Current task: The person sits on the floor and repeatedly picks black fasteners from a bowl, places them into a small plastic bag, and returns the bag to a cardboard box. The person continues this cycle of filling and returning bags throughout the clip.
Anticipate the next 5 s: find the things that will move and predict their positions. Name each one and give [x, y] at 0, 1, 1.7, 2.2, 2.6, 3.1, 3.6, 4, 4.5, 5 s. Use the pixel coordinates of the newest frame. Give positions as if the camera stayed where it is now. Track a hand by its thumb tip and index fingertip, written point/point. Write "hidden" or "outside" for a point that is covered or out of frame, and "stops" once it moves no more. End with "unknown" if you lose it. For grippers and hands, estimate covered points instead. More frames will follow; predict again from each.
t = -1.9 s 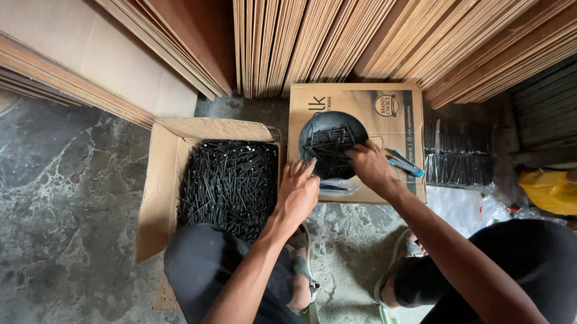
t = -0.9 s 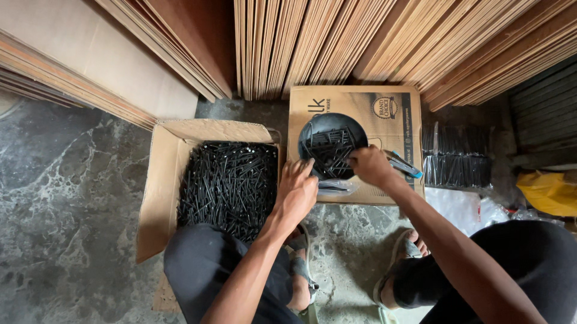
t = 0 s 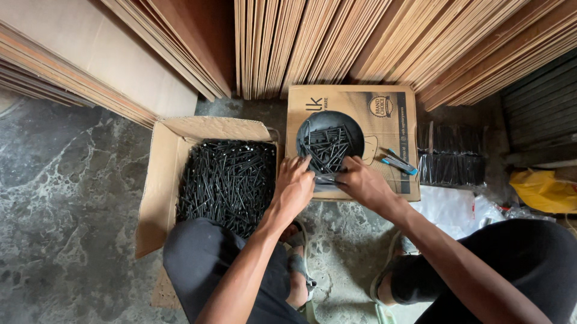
bunch of black nails: hidden hidden hidden hidden hidden hidden hidden [337, 153] [326, 182] [325, 184]
right hand: [339, 188]/[338, 184] [343, 183]/[340, 185] [347, 158]/[336, 155] [335, 154]/[334, 154] [344, 163]/[339, 162] [341, 163]/[338, 161] [360, 166]/[361, 166] [335, 157]/[337, 151] [329, 183]/[330, 174] [339, 186]/[334, 186]

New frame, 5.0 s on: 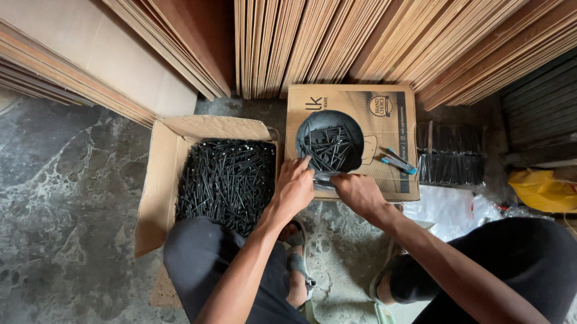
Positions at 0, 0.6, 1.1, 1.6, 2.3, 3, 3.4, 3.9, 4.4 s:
bunch of black nails: hidden hidden hidden hidden hidden [347, 155] [341, 144] [338, 151] [338, 157]
right hand: [339, 185]/[334, 185] [344, 182]/[340, 183] [341, 187]/[335, 186] [341, 156]/[327, 149] [350, 152]/[349, 152] [345, 160]/[347, 155] [345, 147]/[346, 142] [338, 158]/[341, 144] [339, 162]/[340, 155]

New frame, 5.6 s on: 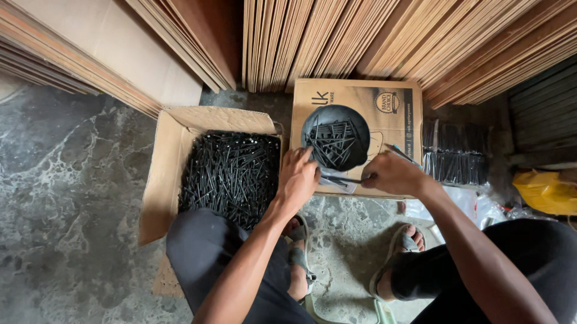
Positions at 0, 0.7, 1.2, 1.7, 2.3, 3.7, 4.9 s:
bunch of black nails: [345, 179] [333, 180] hidden hidden hidden hidden hidden
right hand: [360, 185]/[363, 183] [334, 186]/[342, 183] [343, 169]/[346, 170] [338, 161]/[339, 157] [359, 148]/[357, 144] [344, 149]/[344, 147] [356, 157]/[357, 161]

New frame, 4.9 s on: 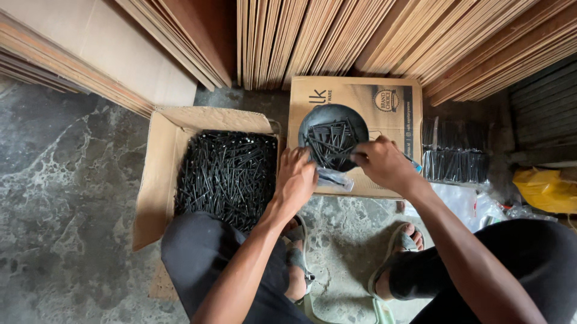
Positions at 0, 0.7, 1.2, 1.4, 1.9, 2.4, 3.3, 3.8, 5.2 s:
bunch of black nails: [347, 155] [328, 179] hidden hidden hidden hidden hidden hidden hidden
bunch of black nails: hidden hidden hidden hidden hidden [336, 145] [347, 160] [331, 173] hidden
right hand: [354, 158]/[355, 162] [329, 183]/[338, 184] [344, 187]/[351, 187] [349, 161]/[352, 159] [334, 158]/[336, 146] [333, 149]/[337, 147] [362, 162]/[358, 160] [339, 179]/[338, 181] [329, 167]/[333, 160]

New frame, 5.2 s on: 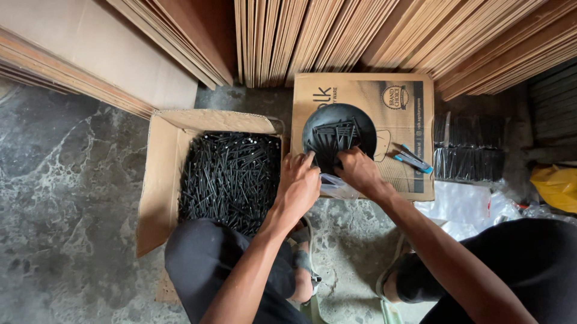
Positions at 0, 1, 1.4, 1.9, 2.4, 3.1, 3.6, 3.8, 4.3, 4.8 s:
bunch of black nails: hidden [354, 154] [346, 173] [338, 181] hidden hidden hidden hidden hidden hidden
bunch of black nails: hidden hidden hidden hidden hidden hidden hidden hidden [343, 139] [342, 162]
right hand: [335, 169]/[339, 161] [358, 159]/[355, 154] [368, 175]/[360, 173] [346, 187]/[349, 187] [350, 183]/[354, 187] [354, 155]/[346, 157] [351, 164]/[347, 159] [349, 160]/[347, 157] [341, 146]/[341, 140] [342, 162]/[344, 153]

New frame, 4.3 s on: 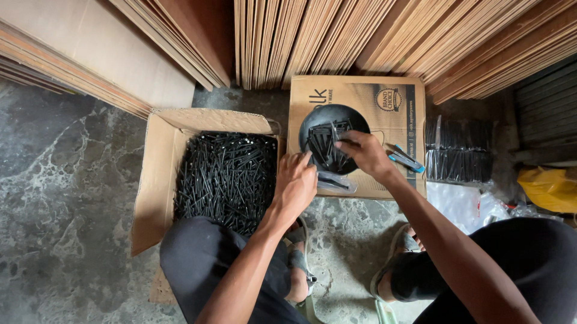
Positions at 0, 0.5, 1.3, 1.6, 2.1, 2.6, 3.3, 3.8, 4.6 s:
bunch of black nails: [338, 138] [337, 160] [329, 178] [328, 179] hidden hidden hidden hidden hidden
right hand: [336, 145]/[336, 139] [338, 159]/[340, 151] [342, 187]/[339, 180] [343, 187]/[342, 181] [334, 201]/[345, 190] [343, 189]/[351, 191] [347, 150]/[340, 135] [341, 143]/[339, 132] [343, 143]/[339, 138]

